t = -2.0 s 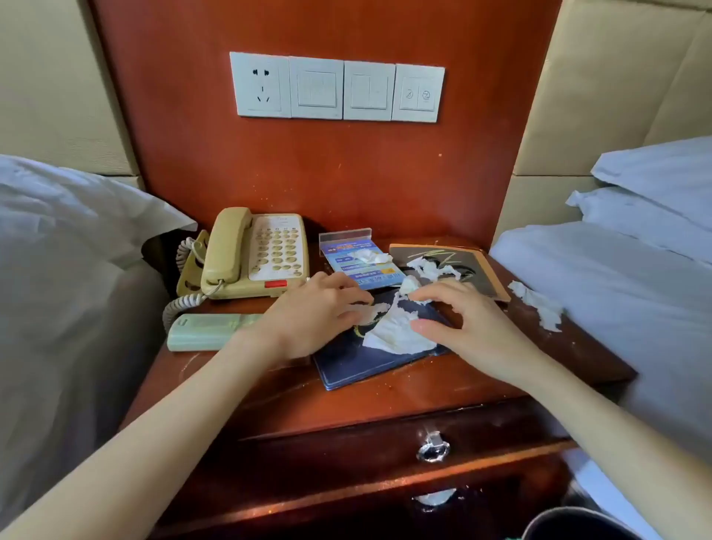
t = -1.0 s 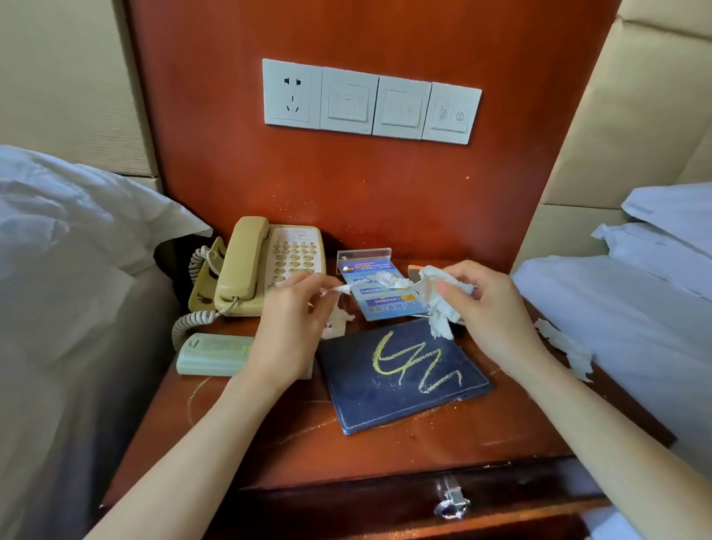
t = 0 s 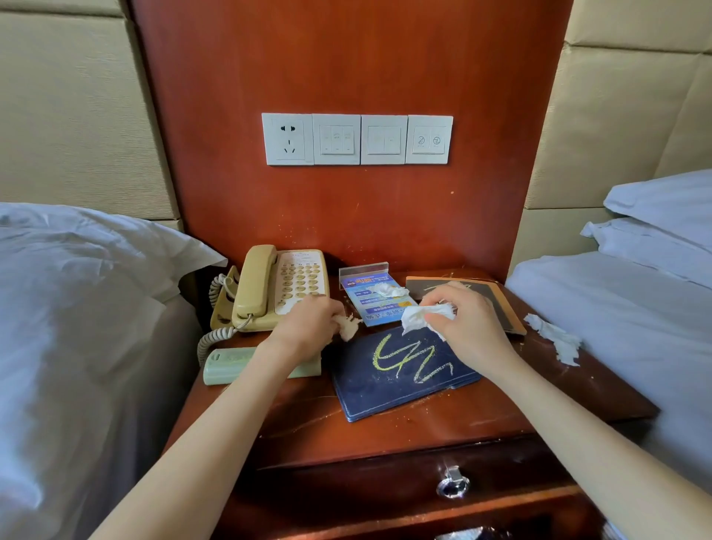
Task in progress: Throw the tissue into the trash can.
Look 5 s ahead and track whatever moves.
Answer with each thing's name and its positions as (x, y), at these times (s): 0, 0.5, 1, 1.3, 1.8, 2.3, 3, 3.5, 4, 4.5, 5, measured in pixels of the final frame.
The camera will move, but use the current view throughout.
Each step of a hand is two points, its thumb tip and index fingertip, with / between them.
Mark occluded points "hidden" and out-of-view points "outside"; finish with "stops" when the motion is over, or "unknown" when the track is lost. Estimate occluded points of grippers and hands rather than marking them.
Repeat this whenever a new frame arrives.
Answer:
crumpled white tissue: (423, 317) (494, 319) (694, 507) outside outside outside stops
crumpled off-white tissue: (347, 326) (407, 302) (628, 474) outside outside outside stops
torn white tissue: (450, 303) (450, 303) (450, 303) (450, 303) (450, 303) (450, 303) (450, 303) (464, 305) (439, 281) (348, 256) (322, 273)
long white tissue strip: (555, 337) (555, 337) (555, 337) (555, 337) (555, 337) (555, 337) (555, 337) (552, 338) (543, 303) (448, 263) hidden
small crumpled white tissue: (389, 291) (389, 291) (389, 291) (389, 291) (389, 291) (389, 291) (389, 291) (389, 291) (389, 291) (389, 291) (372, 286)
left hand: (332, 319)/(342, 322) (406, 295)/(395, 321) (643, 474)/(604, 496) outside outside (630, 502)/(647, 496) (463, 313)/(469, 312) (460, 301)/(455, 292) (430, 275)/(435, 279) (338, 253)/(350, 256) (313, 274)/(320, 279)
right hand: (428, 309)/(419, 305) (489, 313)/(488, 304) (692, 512)/(704, 504) outside outside outside (578, 335)/(572, 309) (553, 347)/(546, 332) (546, 298)/(540, 296) (459, 258)/(453, 259) (378, 288)/(377, 285)

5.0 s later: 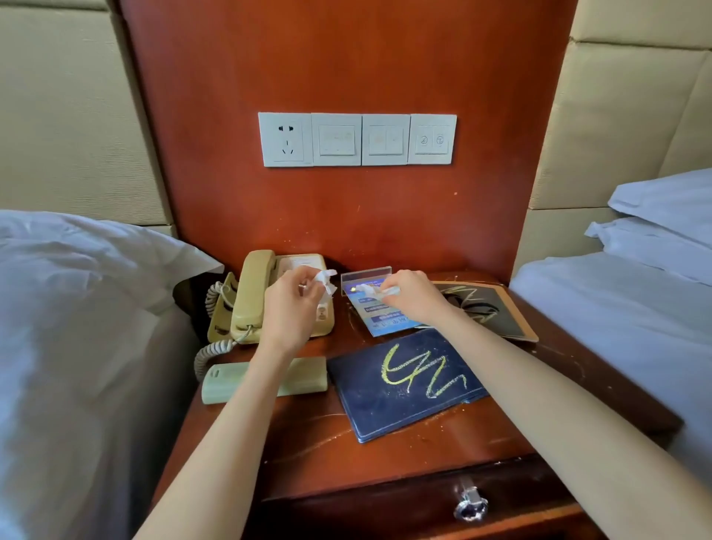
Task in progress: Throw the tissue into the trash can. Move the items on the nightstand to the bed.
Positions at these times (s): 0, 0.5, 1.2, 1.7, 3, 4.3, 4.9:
torn white tissue: (325, 281) (353, 286) (588, 437) outside hidden hidden hidden
long white tissue strip: hidden hidden (666, 429) outside hidden hidden hidden
small crumpled white tissue: (376, 292) (397, 260) hidden hidden hidden hidden hidden
left hand: (315, 282)/(324, 287) (342, 284)/(347, 286) (584, 429)/(595, 447) outside (470, 396)/(481, 401) (270, 379)/(266, 346) (383, 435)/(377, 338)
right hand: (382, 294)/(381, 291) (404, 265)/(399, 268) (656, 437)/(664, 435) outside (547, 396)/(540, 391) (326, 358)/(320, 323) (451, 410)/(438, 330)

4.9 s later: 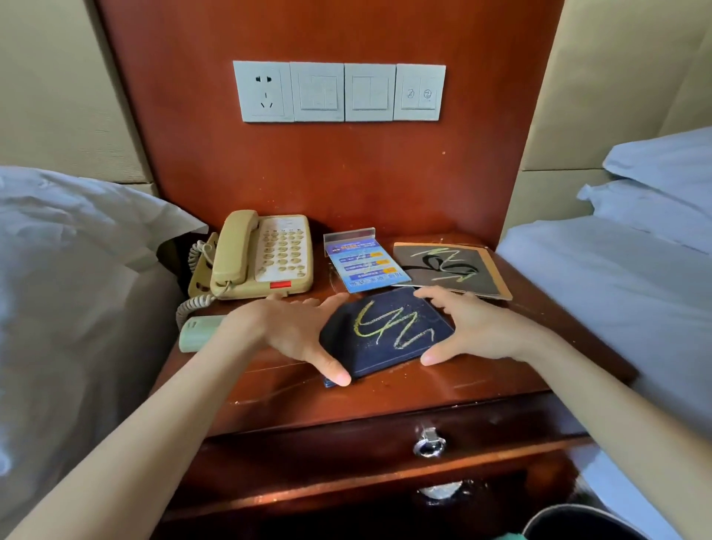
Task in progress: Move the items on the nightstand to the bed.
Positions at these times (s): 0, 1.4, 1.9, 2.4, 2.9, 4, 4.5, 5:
dark blue folder: (386, 332) (407, 290) (468, 248) (616, 207) (679, 253) (689, 266) stops
left hand: (350, 381)/(353, 295) (340, 278)/(349, 278) (396, 226)/(406, 222) (519, 199)/(533, 191) (582, 235)/(586, 241) (498, 232)/(518, 242) (407, 253)/(417, 259) (398, 250)/(402, 249)
right hand: (418, 360)/(412, 288) (470, 309)/(456, 281) (521, 280)/(514, 251) (676, 244)/(665, 227) outside (633, 262)/(624, 257) (513, 257)/(511, 258) (482, 265)/(476, 255)

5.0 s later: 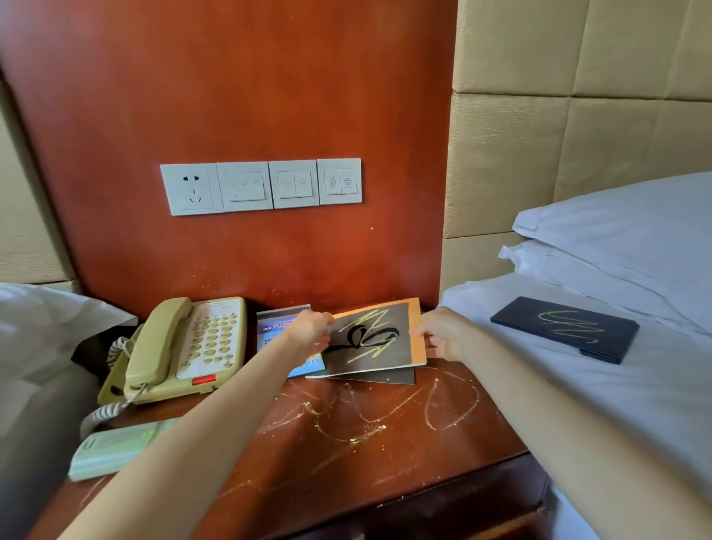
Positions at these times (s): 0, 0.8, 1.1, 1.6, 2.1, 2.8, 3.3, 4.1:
gray and orange booklet: (368, 338) (394, 305) (423, 281) (557, 285) (569, 323) (562, 329) stops
blue acrylic sign stand: (280, 336) (280, 336) (280, 336) (280, 336) (280, 336) (280, 336) (280, 336) (294, 309)
left hand: (330, 327)/(333, 327) (333, 317)/(351, 309) (358, 284)/(363, 280) (468, 293)/(480, 290) (490, 317)/(493, 310) (322, 315)/(335, 318) (239, 341)/(254, 341) (258, 328)/(276, 317)
right hand: (412, 335)/(407, 325) (439, 320)/(433, 291) (473, 297)/(462, 278) (616, 300)/(607, 283) (633, 316)/(635, 298) (424, 317)/(418, 312) (323, 334)/(323, 334) (324, 326)/(316, 321)

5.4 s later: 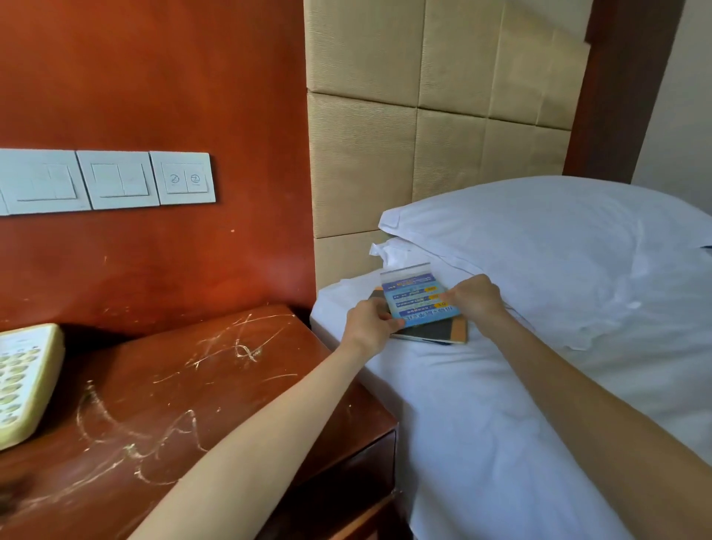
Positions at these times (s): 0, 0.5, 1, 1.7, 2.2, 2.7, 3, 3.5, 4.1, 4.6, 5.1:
blue acrylic sign stand: (418, 296) (415, 310) stops
pale green remote control: outside outside outside outside outside (275, 310) (378, 285) (414, 294) (405, 297) (414, 298) (414, 298)
left hand: (401, 322)/(394, 311) (305, 321)/(323, 328) (35, 404)/(55, 413) outside outside (244, 329)/(248, 281) (346, 306)/(344, 264) (384, 309)/(379, 279) (341, 297)/(348, 287) (243, 345)/(264, 360) (256, 477)/(274, 486)
right hand: (438, 295)/(451, 300) (383, 298)/(375, 309) (151, 359)/(141, 366) outside (52, 435)/(19, 396) (317, 318)/(305, 291) (418, 295)/(399, 264) (445, 311)/(437, 280) (415, 304)/(404, 287) (333, 349)/(326, 344) (332, 499)/(323, 487)

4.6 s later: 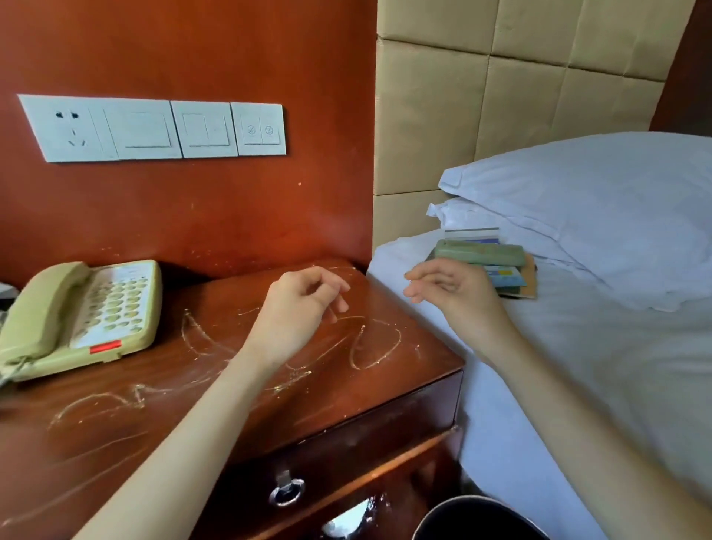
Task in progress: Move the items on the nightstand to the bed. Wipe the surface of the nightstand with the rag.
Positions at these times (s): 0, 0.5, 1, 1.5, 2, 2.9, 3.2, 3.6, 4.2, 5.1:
green rag: hidden outside outside outside outside (335, 360) (251, 301) (191, 298) (332, 306) (367, 361)
left hand: (329, 279)/(348, 294) (347, 388)/(362, 398) (403, 524)/(411, 531) outside/(391, 539) outside (313, 288)/(326, 306) (246, 248)/(250, 262) (180, 250)/(188, 256) (237, 285)/(246, 283) (174, 328)/(186, 337)
right hand: (410, 289)/(407, 282) (410, 418)/(402, 406) (433, 519)/(426, 512) outside outside (344, 301)/(353, 312) (255, 249)/(268, 262) (197, 265)/(208, 265) (329, 287)/(327, 280) (343, 334)/(345, 337)

